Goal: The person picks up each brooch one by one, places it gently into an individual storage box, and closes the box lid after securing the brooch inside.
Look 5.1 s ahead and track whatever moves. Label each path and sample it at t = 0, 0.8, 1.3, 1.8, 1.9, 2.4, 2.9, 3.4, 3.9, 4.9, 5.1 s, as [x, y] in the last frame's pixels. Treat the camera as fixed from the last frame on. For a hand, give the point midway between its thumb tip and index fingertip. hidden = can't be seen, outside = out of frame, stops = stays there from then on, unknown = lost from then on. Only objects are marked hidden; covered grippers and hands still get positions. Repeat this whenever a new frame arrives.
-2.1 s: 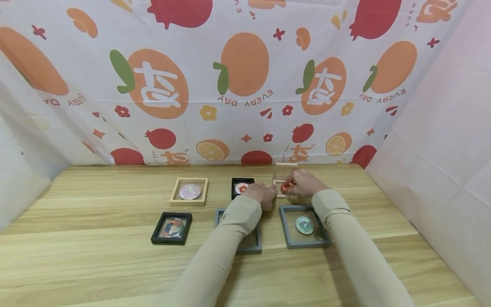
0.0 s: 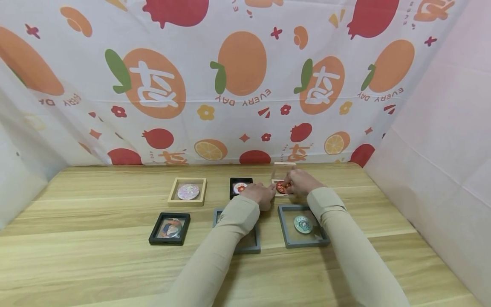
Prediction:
left hand: [260, 195] [257, 185] [257, 180] [258, 176] [258, 176] [259, 173] [261, 177] [264, 187] stops
right hand: [272, 190] [280, 183] [285, 180] [287, 170] [287, 168] [283, 170] [281, 179] [281, 189] stops

